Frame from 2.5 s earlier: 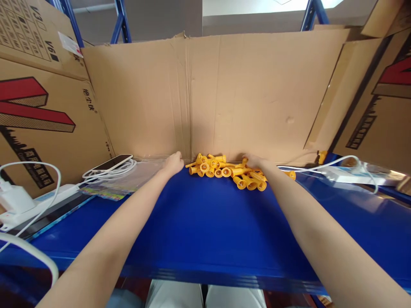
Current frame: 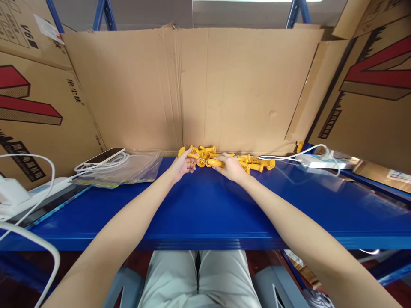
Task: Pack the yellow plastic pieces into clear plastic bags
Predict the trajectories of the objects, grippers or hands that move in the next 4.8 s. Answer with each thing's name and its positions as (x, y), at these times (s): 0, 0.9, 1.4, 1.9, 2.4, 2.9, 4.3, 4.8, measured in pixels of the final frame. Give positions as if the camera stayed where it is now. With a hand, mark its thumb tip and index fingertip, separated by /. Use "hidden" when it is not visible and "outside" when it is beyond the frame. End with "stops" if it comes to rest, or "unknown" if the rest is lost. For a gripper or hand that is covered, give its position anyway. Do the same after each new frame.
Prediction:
left hand: (192, 146)/(197, 156) (196, 161)/(200, 149) stops
right hand: (214, 166)/(211, 160) (216, 162)/(211, 153) (216, 162)/(216, 151) (216, 157)/(215, 152) (217, 155)/(217, 156) (219, 155)/(221, 161) (219, 161)/(219, 153) (219, 150)/(224, 160)

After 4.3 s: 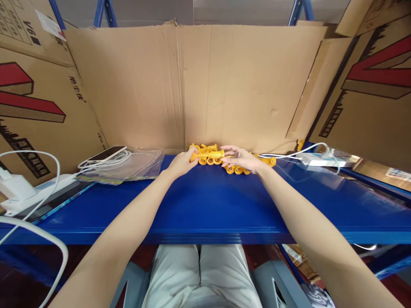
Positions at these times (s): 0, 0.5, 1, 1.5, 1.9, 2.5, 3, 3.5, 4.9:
right hand: (221, 159)/(221, 150) (221, 148)/(225, 158) (220, 148)/(222, 160) (220, 149)/(221, 160) (218, 158)/(216, 145) (217, 157)/(216, 150) (219, 149)/(222, 160) (217, 157)/(217, 150) (215, 155)/(216, 150)

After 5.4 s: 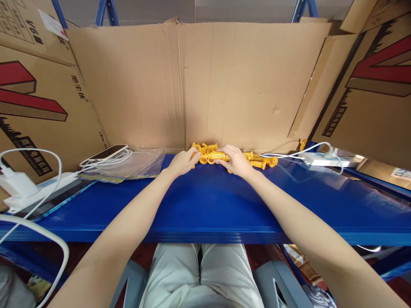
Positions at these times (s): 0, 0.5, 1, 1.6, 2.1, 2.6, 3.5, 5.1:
left hand: (200, 153)/(199, 157) (201, 153)/(199, 159) (198, 150)/(199, 156) (197, 149)/(199, 155) (199, 152)/(198, 156) (198, 152)/(200, 152) (192, 149)/(192, 147) unknown
right hand: (215, 159)/(214, 154) (215, 162)/(214, 158) (214, 160)/(215, 157) (214, 161)/(218, 161) (216, 154)/(219, 159) (218, 153)/(217, 155) (222, 159)/(224, 146) (241, 164)/(238, 153)

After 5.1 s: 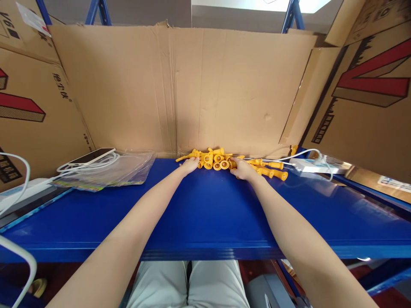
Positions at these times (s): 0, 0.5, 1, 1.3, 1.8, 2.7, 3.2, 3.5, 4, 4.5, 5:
clear plastic bag with colorful header: (112, 171) (112, 171) (112, 171) (112, 171) (112, 171) (140, 166) (142, 167) (142, 167) (144, 167) (145, 166) (148, 167)
yellow plastic horn: hidden hidden hidden hidden hidden (225, 163) (224, 163) (224, 162) (224, 162) (230, 157) (219, 150)
right hand: (232, 170)/(230, 159) (233, 170)/(233, 162) (230, 171)/(231, 161) (230, 171)/(231, 161) (230, 171)/(231, 161) (229, 169)/(231, 161) (219, 168)/(219, 164) (221, 167)/(224, 161) (225, 166)/(226, 161) (234, 158)/(232, 152) (223, 153)/(223, 148)

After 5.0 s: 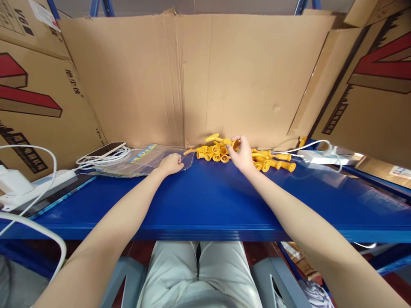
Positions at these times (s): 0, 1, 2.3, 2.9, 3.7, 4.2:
clear plastic bag with colorful header: (161, 158) (185, 159) (200, 162) (213, 164) (212, 164) (202, 165)
yellow plastic horn: (226, 142) (207, 161) (203, 163) (200, 162) (198, 163) (191, 168)
left hand: (180, 164)/(179, 165) (201, 161)/(201, 164) (177, 163)/(179, 155) (187, 164)/(189, 156) (188, 161)/(188, 156) (183, 161)/(186, 155)
right hand: (230, 145)/(231, 140) (209, 165)/(209, 158) (210, 167)/(207, 164) (207, 167)/(204, 161) (208, 168)/(204, 161) (205, 167)/(200, 161)

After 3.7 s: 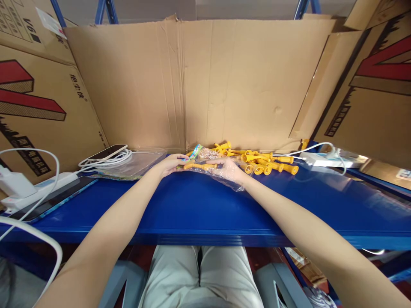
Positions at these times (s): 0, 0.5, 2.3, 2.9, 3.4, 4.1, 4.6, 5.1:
clear plastic bag with colorful header: (213, 167) (204, 168) (181, 169) (180, 170) (178, 169) (178, 170) (181, 172) (195, 174)
yellow plastic horn: (200, 166) (192, 170) (170, 170) (170, 171) (173, 171) (174, 171) (174, 176) (184, 179)
yellow plastic horn: hidden hidden (222, 149) (224, 148) (215, 161) (201, 166) (196, 170) (194, 169)
left hand: (190, 164)/(190, 158) (185, 163)/(188, 158) (166, 156)/(166, 158) (162, 161)/(158, 154) (174, 162)/(171, 158) (175, 162)/(172, 158) (178, 162)/(174, 158) (183, 153)/(190, 157)
right hand: (210, 171)/(205, 164) (207, 169)/(202, 164) (221, 159)/(220, 153) (228, 151)/(227, 145) (225, 164)/(221, 158) (206, 171)/(208, 167) (201, 177)/(201, 169) (201, 175)/(198, 167)

